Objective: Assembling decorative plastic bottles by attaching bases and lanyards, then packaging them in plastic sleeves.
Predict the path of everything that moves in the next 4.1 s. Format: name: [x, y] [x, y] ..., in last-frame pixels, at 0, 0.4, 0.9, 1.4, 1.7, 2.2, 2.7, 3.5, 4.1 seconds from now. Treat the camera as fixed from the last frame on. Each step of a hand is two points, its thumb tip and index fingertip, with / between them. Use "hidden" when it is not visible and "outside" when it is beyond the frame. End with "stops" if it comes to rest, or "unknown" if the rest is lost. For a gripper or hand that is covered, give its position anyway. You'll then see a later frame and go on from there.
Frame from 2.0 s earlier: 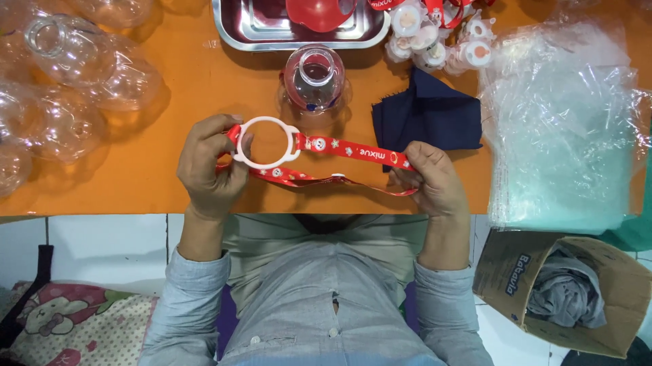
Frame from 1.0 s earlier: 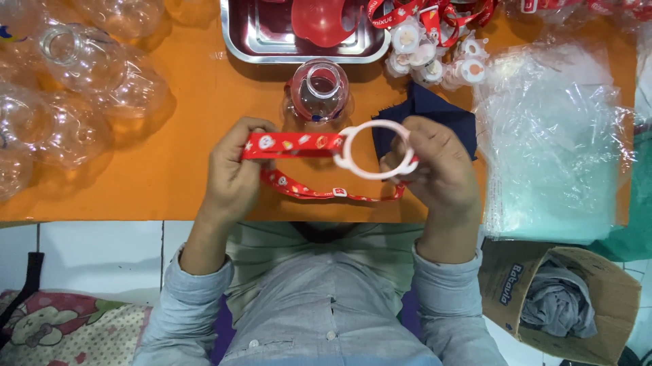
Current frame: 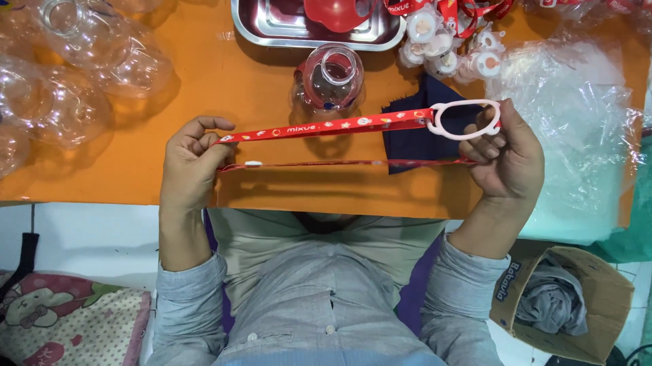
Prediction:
red lanyard with white ring: [357, 124] [357, 127] [367, 134] [360, 130] [361, 126] [354, 134] [364, 151] [349, 151] [288, 45]
left hand: [228, 143]/[231, 129] [234, 145]/[237, 135] [244, 150]/[243, 131] [249, 148]/[254, 137] [247, 155]/[246, 141] [262, 153]/[253, 124] [358, 114]/[359, 123] [300, 125]/[331, 137] [18, 32]/outside
right hand: [505, 101]/[490, 118] [504, 105]/[488, 117] [518, 113]/[499, 127] [497, 117]/[485, 120] [491, 122]/[473, 125] [445, 118]/[425, 127] [424, 120]/[406, 118] [441, 112]/[414, 116] [497, 127]/[495, 110]

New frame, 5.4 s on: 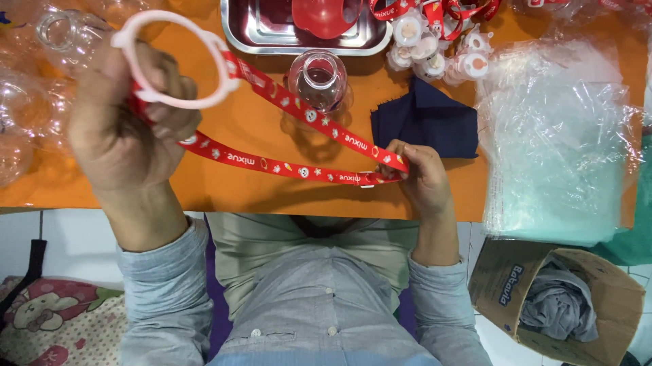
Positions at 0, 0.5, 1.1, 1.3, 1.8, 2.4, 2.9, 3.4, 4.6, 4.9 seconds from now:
red lanyard with white ring: [275, 94] [346, 162] [364, 143] [366, 159] [332, 119] [322, 112] [325, 112] [323, 112] [320, 131] [316, 135]
clear plastic bottle with red base: [317, 83] [317, 83] [317, 83] [317, 83] [317, 83] [317, 83] [317, 83] [317, 83] [322, 103] [319, 105]
left hand: [116, 55]/[157, 88] [334, 117]/[339, 151] [334, 104]/[346, 122] [336, 122]/[332, 151] [311, 95]/[315, 84] [298, 80]/[304, 72] [294, 77]/[297, 90] [284, 87]/[287, 99] [288, 98]/[281, 114] [279, 93]/[276, 116]
right hand: [405, 147]/[406, 178] [423, 130]/[393, 109] [427, 102]/[411, 120] [426, 129]/[416, 131] [358, 101]/[364, 110] [344, 81]/[350, 96] [349, 78]/[353, 97] [353, 94]/[348, 104] [353, 87]/[354, 118] [340, 114]/[348, 121]

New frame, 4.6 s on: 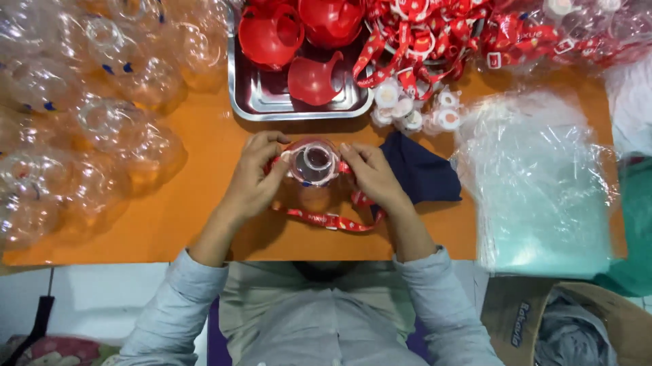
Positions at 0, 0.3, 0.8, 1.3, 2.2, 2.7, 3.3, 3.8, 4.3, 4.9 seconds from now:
red lanyard with white ring: [316, 184] [312, 189] [314, 188] [329, 170] [341, 165] [319, 194] [316, 169] [314, 210] [311, 214] [338, 213]
clear plastic bottle with red base: [314, 166] [310, 168] [311, 170] [304, 167] [301, 170] [301, 170] [301, 170] [301, 170] [301, 170] [324, 166]
left hand: [287, 158]/[281, 171] [279, 155]/[277, 174] [282, 162]/[279, 166] [320, 191]/[300, 140] [256, 181]/[252, 168] [192, 167]/[201, 135] [153, 183]/[176, 147] [199, 189]/[196, 160] [223, 195]/[210, 163] [314, 201]/[309, 140]
right hand: [343, 145]/[346, 170] [333, 169]/[340, 174] [342, 154]/[345, 172] [341, 149]/[339, 165] [387, 161]/[392, 171] [451, 150]/[438, 140] [464, 171]/[456, 148] [439, 181]/[437, 168] [394, 192]/[400, 182] [315, 194]/[344, 142]

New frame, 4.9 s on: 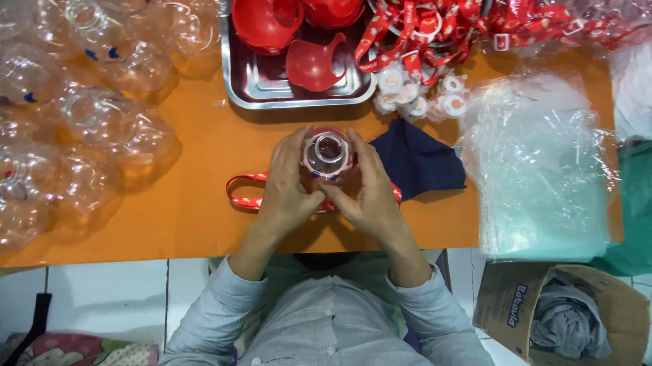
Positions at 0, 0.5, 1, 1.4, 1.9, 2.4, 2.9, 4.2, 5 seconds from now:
red lanyard with white ring: [306, 201] [306, 201] [306, 201] [306, 201] [306, 201] [306, 201] [306, 201] [328, 206] [333, 217]
clear plastic bottle with red base: [327, 156] [344, 154] [344, 152] [337, 151] [338, 151] [340, 150] stops
white crown-shaped bottle cap: [454, 105] [454, 105] [455, 96] [350, 141] stops
left hand: [316, 192]/[311, 128] [358, 180]/[321, 119] [359, 177]/[328, 124] [357, 180]/[328, 127] [353, 180]/[322, 129] [346, 171]/[324, 128] [352, 174]/[324, 128] [325, 212]/[319, 192] [320, 236]/[323, 207]
right hand: [318, 186]/[348, 131] [443, 117]/[491, 85] [439, 106]/[469, 73] [343, 160]/[338, 114] [323, 185]/[358, 91] [319, 178]/[351, 84] [329, 167]/[341, 93] [359, 204]/[368, 193] [358, 229]/[352, 217]

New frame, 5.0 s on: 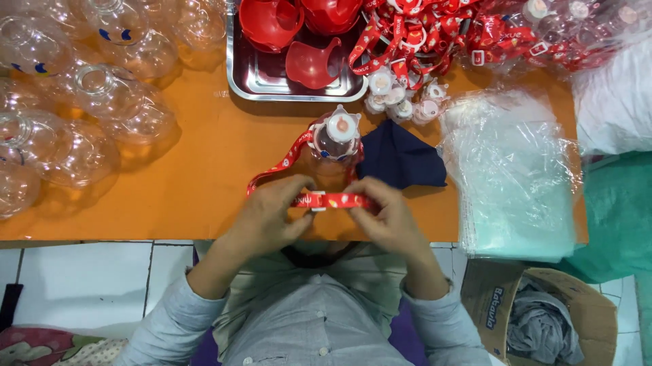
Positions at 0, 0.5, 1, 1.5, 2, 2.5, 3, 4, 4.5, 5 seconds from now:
red lanyard with white ring: [324, 200] [303, 138] [307, 139] [311, 133] [326, 176] [325, 172] [325, 168] [325, 157] [325, 154] [323, 159]
clear plastic bottle with red base: [335, 142] [335, 142] [335, 142] [335, 142] [335, 142] [335, 142] [325, 140] [330, 131] [331, 126] [333, 123]
white crown-shaped bottle cap: [341, 126] [341, 126] [341, 126] [341, 126] [341, 126] [341, 126] [328, 129] [337, 107] [339, 101] [341, 100]
left hand: [312, 217]/[316, 188] [303, 78]/[317, 70] [278, 123]/[286, 113] [300, 166]/[302, 163] [326, 177]/[328, 175] [328, 181]/[331, 181] [320, 174]/[313, 159] [330, 170]/[298, 111] [330, 170]/[322, 143] [299, 136]/[294, 127]
right hand: [348, 211]/[343, 199] [372, 91]/[366, 97] [398, 142]/[388, 141] [367, 186]/[355, 190] [326, 186]/[321, 181] [323, 196]/[316, 171] [344, 179]/[345, 165] [344, 164]/[358, 125] [340, 169]/[349, 152] [344, 146]/[354, 136]

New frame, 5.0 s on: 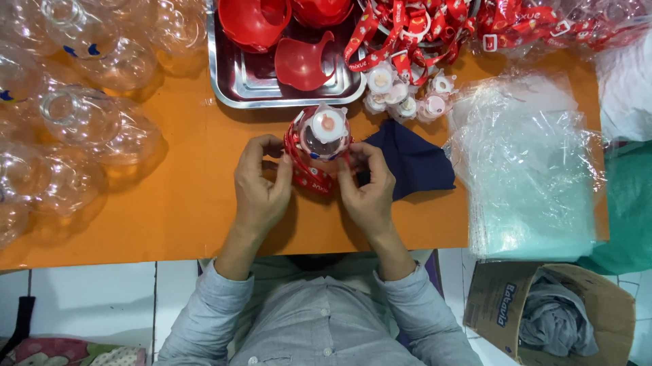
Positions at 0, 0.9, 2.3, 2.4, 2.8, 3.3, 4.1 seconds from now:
red lanyard with white ring: [316, 176] [297, 158] [317, 168] [316, 167] [310, 168] [317, 162] [317, 162]
left hand: [288, 153]/[282, 143] [298, 188]/[299, 173] [309, 181]/[304, 169] [300, 179]/[296, 161] [296, 177]/[269, 133] [295, 185]/[261, 141] [458, 211]/[473, 188]
right hand: [338, 159]/[349, 148] [351, 188]/[353, 181] [340, 173]/[339, 174] [343, 172]/[340, 170] [341, 169]/[344, 168] [343, 173]/[344, 173] [489, 178]/[494, 167]

